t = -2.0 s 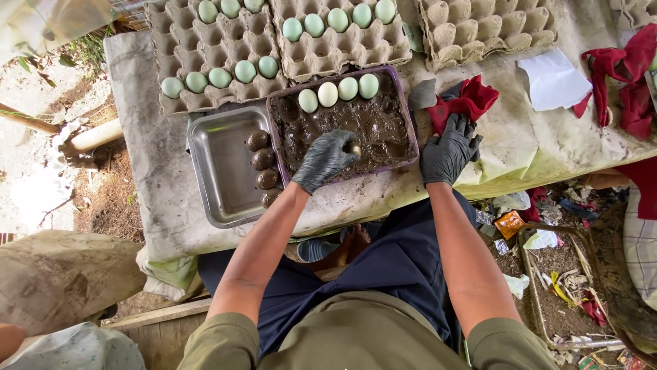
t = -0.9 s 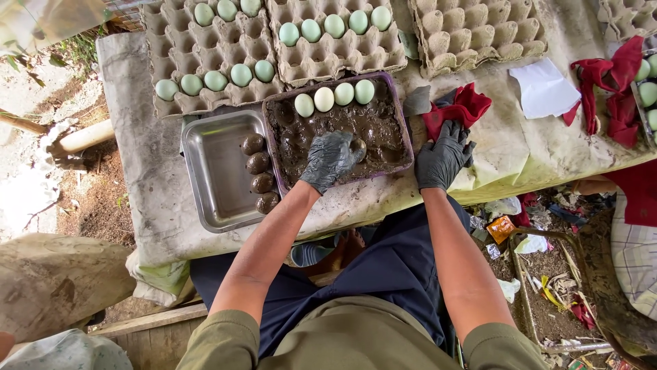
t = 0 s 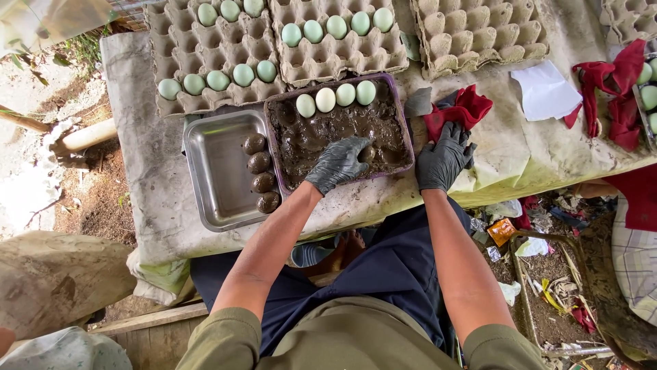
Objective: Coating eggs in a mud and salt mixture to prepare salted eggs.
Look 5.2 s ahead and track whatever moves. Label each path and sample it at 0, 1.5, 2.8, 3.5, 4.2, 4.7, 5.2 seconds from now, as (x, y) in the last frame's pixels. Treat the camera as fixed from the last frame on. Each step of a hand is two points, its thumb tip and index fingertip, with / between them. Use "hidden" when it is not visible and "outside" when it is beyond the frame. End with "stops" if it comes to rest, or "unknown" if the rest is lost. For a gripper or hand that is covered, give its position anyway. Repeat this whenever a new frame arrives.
mud-coated duck egg: (365, 153) (350, 153) hidden (240, 130) stops
pale green duck egg: (365, 92) (365, 92) (365, 92) (366, 95) (342, 154) (346, 159) (352, 153)
left hand: (367, 166)/(369, 143) (352, 162)/(348, 148) (260, 124)/(248, 112) (366, 91)/(365, 82) (340, 158)/(343, 142) (342, 163)/(338, 154) (355, 157)/(352, 142)

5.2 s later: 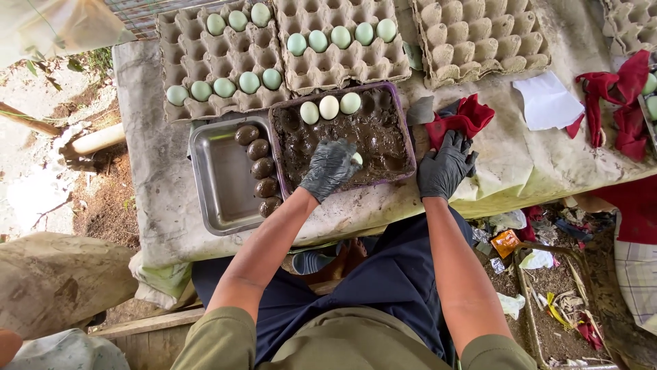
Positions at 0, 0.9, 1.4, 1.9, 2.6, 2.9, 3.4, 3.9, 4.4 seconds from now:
pale green duck egg: (354, 159) (348, 152) (353, 156) (340, 164) (346, 148) (351, 160) (361, 162) (354, 163) (357, 159)
left hand: (357, 163)/(354, 148) (328, 143)/(335, 141) (355, 163)/(351, 146) (337, 170)/(340, 157) (340, 154)/(344, 142) (353, 171)/(350, 154) (362, 170)/(360, 155) (356, 166)/(354, 154) (355, 162)/(350, 151)

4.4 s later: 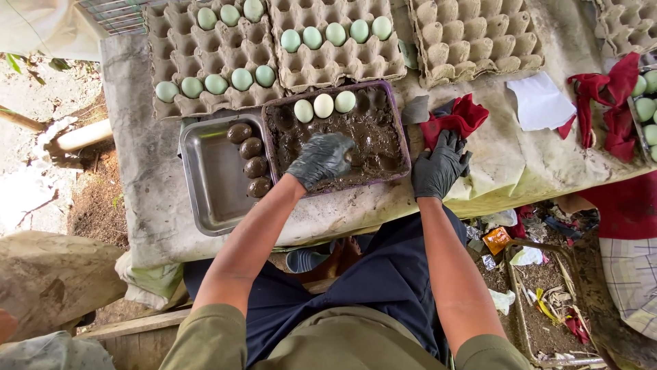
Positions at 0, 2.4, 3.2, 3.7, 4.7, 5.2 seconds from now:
pale green duck egg: (354, 157) (334, 164) (344, 163) (342, 162) (338, 162) (323, 147)
left hand: (352, 161)/(347, 149) (332, 168)/(330, 155) (334, 159)/(333, 158) (343, 159)/(341, 154) (340, 164)/(338, 152) (315, 135)/(312, 135)

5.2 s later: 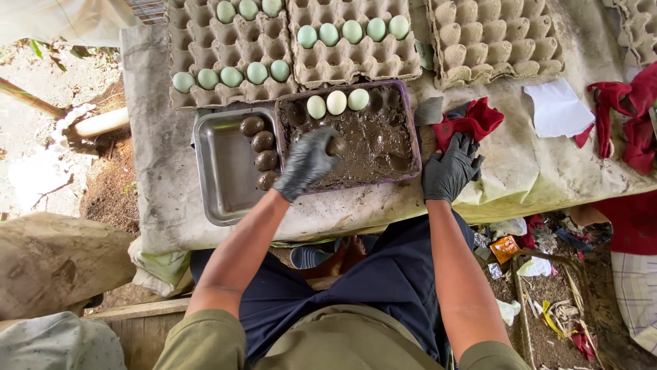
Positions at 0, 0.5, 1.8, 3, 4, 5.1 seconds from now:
pale green duck egg: (336, 146) (233, 139) (245, 156) stops
cream-white duck egg: (337, 102) (337, 102) (339, 104) (350, 157) (358, 144) (345, 165)
left hand: (327, 134)/(325, 133) (237, 143)/(233, 129) (339, 110)/(339, 92) (348, 157)/(344, 152) (353, 149)/(354, 141) (344, 166)/(341, 154)

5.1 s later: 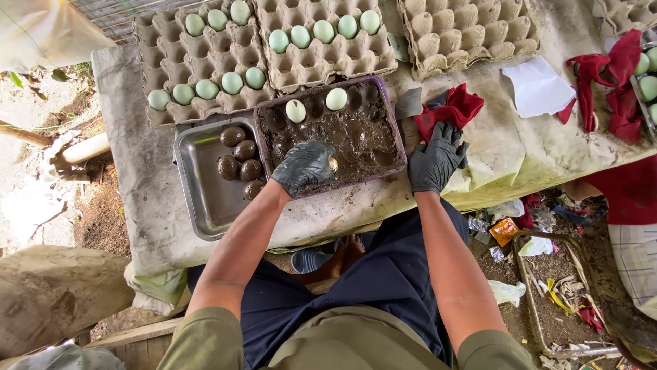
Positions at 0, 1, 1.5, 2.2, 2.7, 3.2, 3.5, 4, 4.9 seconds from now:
cream-white duck egg: (331, 163) (354, 161) (354, 157) (339, 159) (347, 157) (337, 159) (338, 150) (332, 159) (352, 152)
left hand: (330, 165)/(326, 153) (350, 172)/(352, 149) (354, 151)/(349, 147) (338, 160)/(336, 142) (347, 149)/(340, 149) (335, 164)/(334, 147) (340, 153)/(337, 143) (333, 156)/(331, 151) (352, 147)/(346, 142)

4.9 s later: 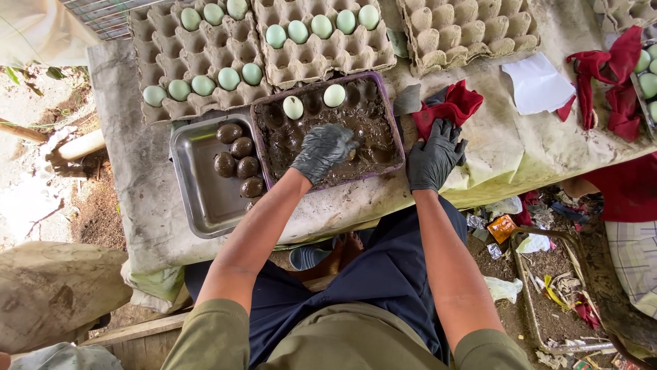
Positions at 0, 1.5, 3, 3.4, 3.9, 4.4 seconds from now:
cream-white duck egg: (349, 152) (342, 156) (330, 164) (350, 155) (340, 152) (346, 151)
left hand: (350, 146)/(343, 141) (347, 157)/(344, 148) (328, 154)/(323, 143) (353, 149)/(351, 143) (339, 139)/(333, 138) (351, 155)/(344, 143)

